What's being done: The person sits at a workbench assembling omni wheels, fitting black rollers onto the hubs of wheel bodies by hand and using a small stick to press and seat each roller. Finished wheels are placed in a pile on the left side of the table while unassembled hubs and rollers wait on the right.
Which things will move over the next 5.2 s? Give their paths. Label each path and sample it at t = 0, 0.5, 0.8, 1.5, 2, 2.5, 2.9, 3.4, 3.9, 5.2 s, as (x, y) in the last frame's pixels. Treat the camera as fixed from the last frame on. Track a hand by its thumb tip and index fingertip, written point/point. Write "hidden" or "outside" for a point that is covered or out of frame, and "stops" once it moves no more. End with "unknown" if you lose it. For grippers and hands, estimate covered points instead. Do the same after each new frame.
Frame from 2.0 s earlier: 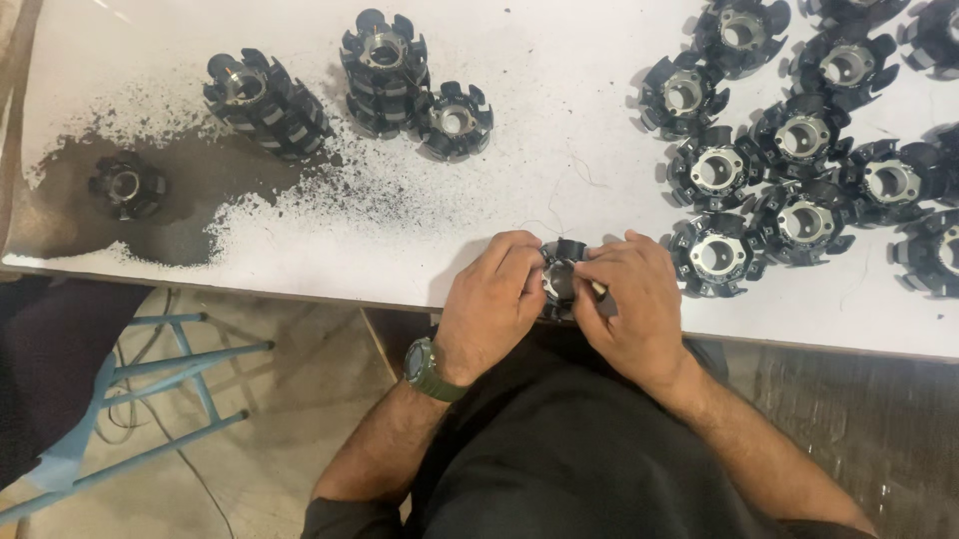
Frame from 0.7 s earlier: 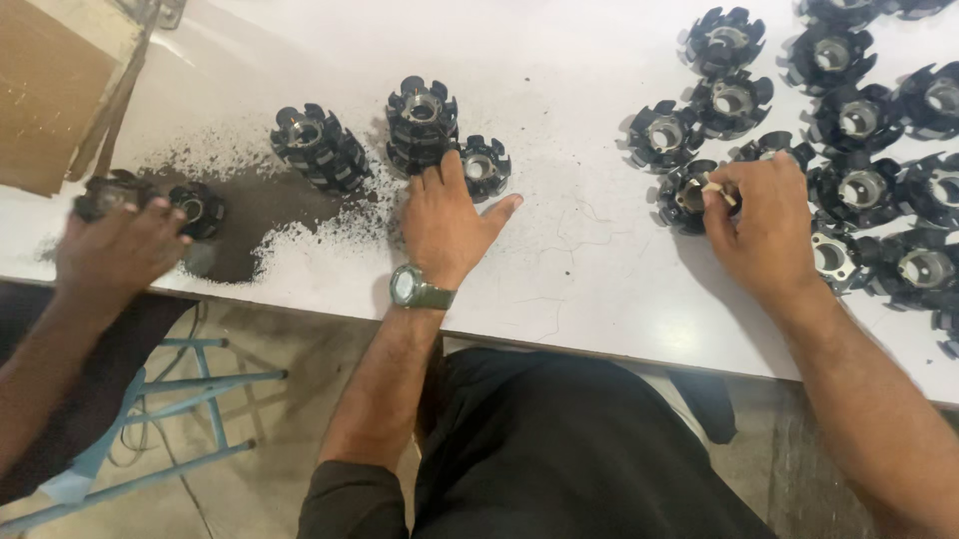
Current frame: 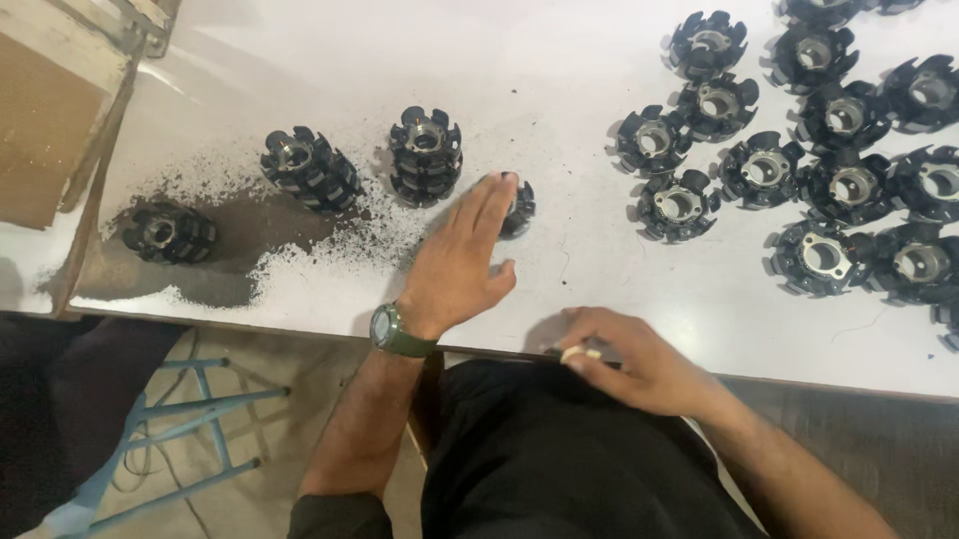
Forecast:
small blade tool with pale handle: (577, 353) (633, 306) (682, 300) (657, 311) (650, 338) (646, 344) (641, 339) (640, 342) (639, 347) (633, 347)
black wheel hub with silver center: (506, 205) (530, 230) (600, 314) (606, 317) (603, 324) (604, 326) stops
left hand: (505, 260)/(504, 171) (518, 272)/(549, 171) (596, 356)/(596, 253) (599, 319)/(595, 303) (607, 325)/(607, 310) (602, 322)/(601, 310) (610, 324)/(605, 313) (598, 326)/(595, 322) (602, 337)/(599, 316) (595, 330)/(591, 323)
right hand: (569, 362)/(562, 347) (636, 315)/(638, 294) (682, 316)/(698, 295) (652, 315)/(664, 300) (639, 339)/(646, 320) (631, 339)/(637, 320) (630, 335)/(634, 318) (630, 343)/(640, 326) (625, 345)/(632, 327) (624, 347)/(628, 331)

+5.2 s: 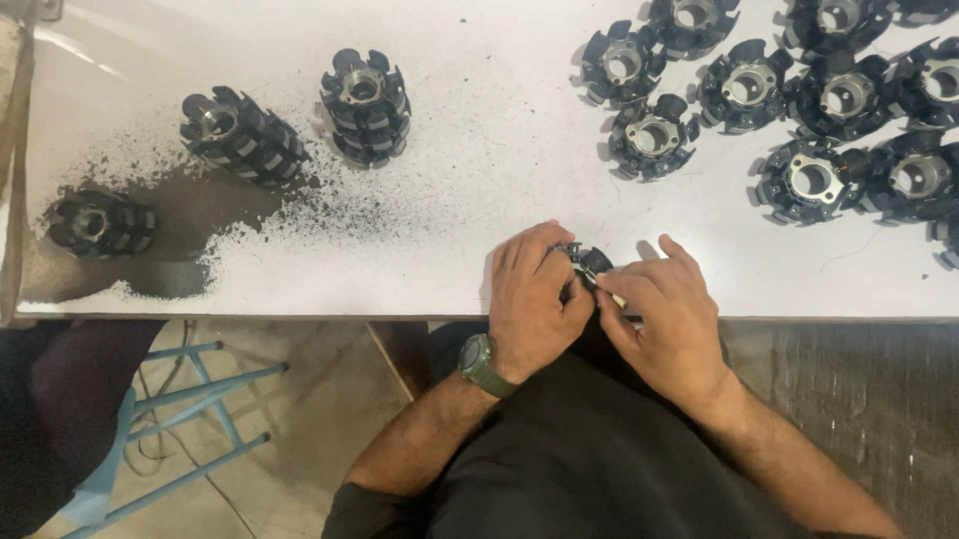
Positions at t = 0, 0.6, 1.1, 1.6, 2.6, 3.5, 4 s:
small blade tool with pale handle: (611, 295) (624, 281) (623, 271) (612, 297) (671, 241) (691, 138) (681, 299)
black wheel hub with silver center: (578, 279) (576, 286) (583, 288) (580, 290) (645, 242) (690, 121) (687, 127)
black wheel hub with silver center: (361, 88) (361, 88) (361, 88) (361, 88) (361, 88) (407, 183) (562, 276)
left hand: (572, 279)/(568, 273) (575, 263)/(575, 247) (578, 283)/(579, 267) (563, 277)/(566, 263) (457, 196)/(394, 135) (454, 221)/(386, 92) (595, 322)/(571, 204)
right hand: (603, 295)/(606, 279) (612, 277)/(622, 265) (608, 271)/(614, 255) (598, 294)/(602, 279) (658, 241)/(662, 225) (679, 139)/(680, 123) (686, 315)/(688, 286)

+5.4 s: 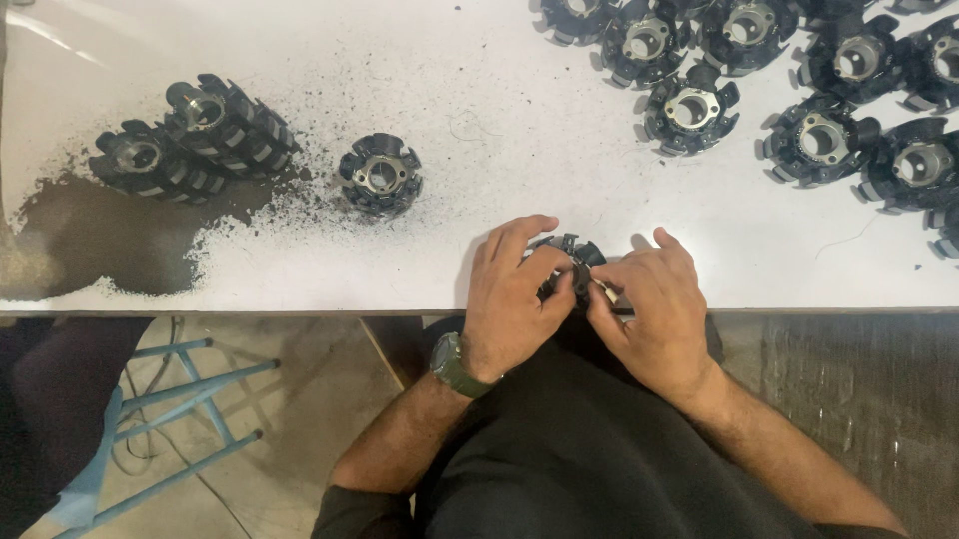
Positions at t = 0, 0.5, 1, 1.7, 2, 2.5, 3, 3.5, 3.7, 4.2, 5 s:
small blade tool with pale handle: (605, 287) (610, 286) (604, 286) (616, 274) (610, 270) (604, 288) (596, 287) (765, 172) (764, 162) (623, 292) (619, 303)
black wheel hub with silver center: (566, 271) (571, 269) (570, 267) (565, 271) (577, 276) (571, 278) (567, 276) (733, 181) (733, 177) (742, 182) (742, 182)
black wheel hub with silver center: (379, 174) (379, 174) (379, 174) (379, 174) (379, 174) (379, 174) (379, 174) (379, 174) (390, 166) (579, 285) (578, 285)
left hand: (564, 279)/(562, 265) (569, 271)/(562, 264) (566, 268)/(560, 264) (549, 262)/(548, 248) (567, 264)/(568, 246) (548, 272)/(549, 256) (551, 281)/(548, 265) (349, 188)/(256, 148) (431, 193)/(346, 100) (590, 333)/(584, 213) (579, 288)/(576, 272)
right hand: (593, 288)/(599, 270) (597, 283)/(602, 268) (595, 283)/(597, 266) (603, 269)/(609, 256) (599, 275)/(605, 257) (588, 286)/(592, 272) (585, 280)/(586, 271) (759, 186)/(769, 181) (763, 182)/(774, 177) (625, 303)/(639, 288) (606, 301)/(613, 283)

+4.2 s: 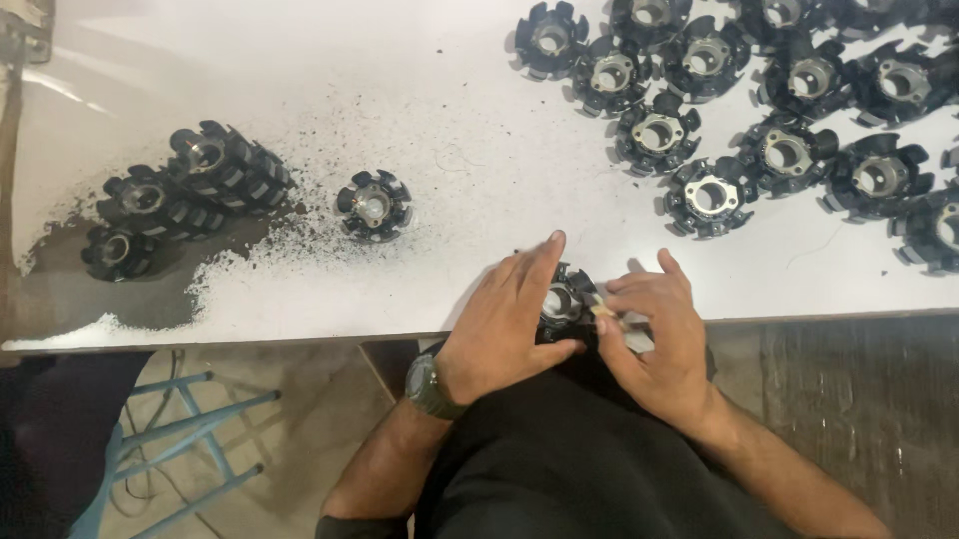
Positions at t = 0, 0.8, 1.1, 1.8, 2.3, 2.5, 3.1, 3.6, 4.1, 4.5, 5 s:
small blade tool with pale handle: (602, 307) (600, 318) (598, 315) (604, 317) (601, 314) (599, 313) (598, 309) (651, 276) (613, 293) (610, 294) (602, 313)
left hand: (574, 348)/(559, 233) (561, 305)/(557, 290) (570, 314)/(564, 302) (564, 304)/(558, 294) (565, 314)/(564, 303) (570, 303)/(564, 292) (562, 299)/(555, 293) (552, 296)/(565, 257) (565, 294)/(565, 262) (547, 294)/(553, 282) (555, 293)/(558, 279)
right hand: (605, 317)/(616, 302) (588, 317)/(592, 299) (588, 315)/(591, 297) (593, 316)/(598, 300) (593, 313)/(596, 297) (592, 312)/(596, 299) (593, 311)/(594, 295) (647, 282)/(660, 270) (602, 290)/(612, 280) (596, 291)/(604, 281) (590, 312)/(593, 301)

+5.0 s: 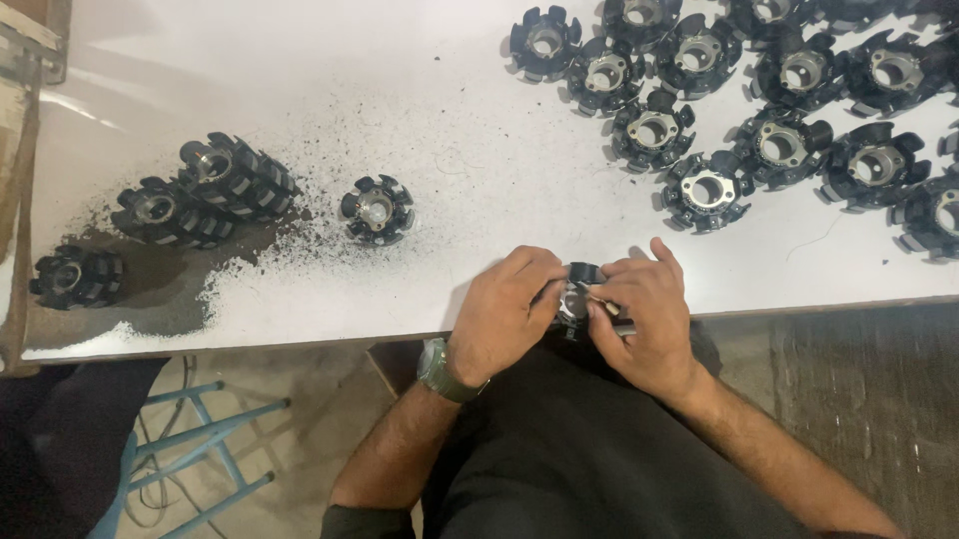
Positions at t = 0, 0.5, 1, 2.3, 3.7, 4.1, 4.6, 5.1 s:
small blade tool with pale handle: (605, 304) (609, 304) (606, 317) (665, 275) (620, 310) (616, 309) (638, 288) (627, 294)
black wheel hub with silver center: (575, 301) (574, 302) (575, 302) (670, 185) stops
black wheel hub with silver center: (376, 210) (376, 210) (376, 210) (581, 291) (585, 292) (584, 290) (580, 296) (586, 299)
left hand: (558, 285)/(561, 271) (556, 297)/(556, 282) (558, 304)/(555, 296) (590, 335)/(586, 250) (584, 295)/(575, 290) (578, 296)/(572, 290) (566, 301)/(553, 288) (571, 290)/(563, 269)
right hand: (594, 304)/(596, 292) (594, 302)/(598, 290) (589, 306)/(591, 297) (666, 282)/(684, 266) (609, 307)/(612, 293) (608, 307)/(608, 296) (625, 285)/(634, 273) (611, 292)/(617, 279)

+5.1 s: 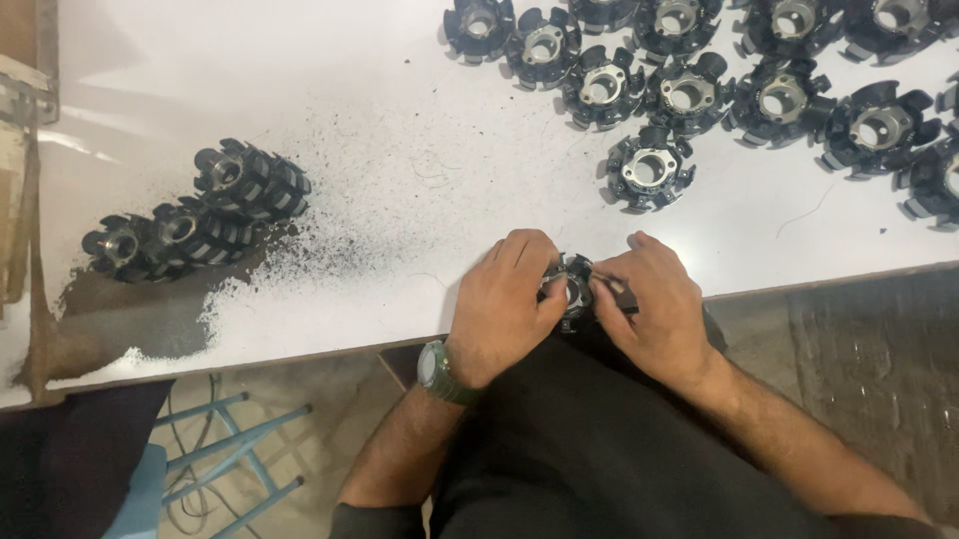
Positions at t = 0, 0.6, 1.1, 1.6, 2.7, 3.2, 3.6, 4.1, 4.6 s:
small blade tool with pale handle: (613, 283) (610, 280) (610, 311) (611, 311) (700, 143) (741, 93) (690, 201) (643, 256) (621, 269)
black wheel hub with silver center: (569, 292) (571, 294) (572, 297) (570, 297) (665, 167) (689, 110) stops
black wheel hub with silver center: (226, 174) (226, 174) (226, 174) (226, 174) (226, 174) (242, 168) (354, 231) (576, 274) (573, 277)
stack of black wheel hubs: (271, 189) (271, 189) (271, 189) (271, 189) (271, 189) (285, 178) (318, 207) (366, 248) (366, 248)
left hand: (556, 284)/(547, 263) (556, 302)/(565, 282) (555, 285)/(556, 270) (548, 296)/(548, 288) (316, 290)/(306, 283) (290, 129)/(193, 108) (401, 255)/(331, 155) (615, 307)/(572, 223) (547, 271)/(537, 258)
right hand: (597, 283)/(601, 269) (594, 280)/(595, 265) (591, 305)/(593, 294) (592, 304)/(594, 292) (685, 149)/(690, 134) (732, 95)/(748, 90) (692, 209)/(712, 197) (653, 266)/(662, 249) (615, 275)/(624, 256)

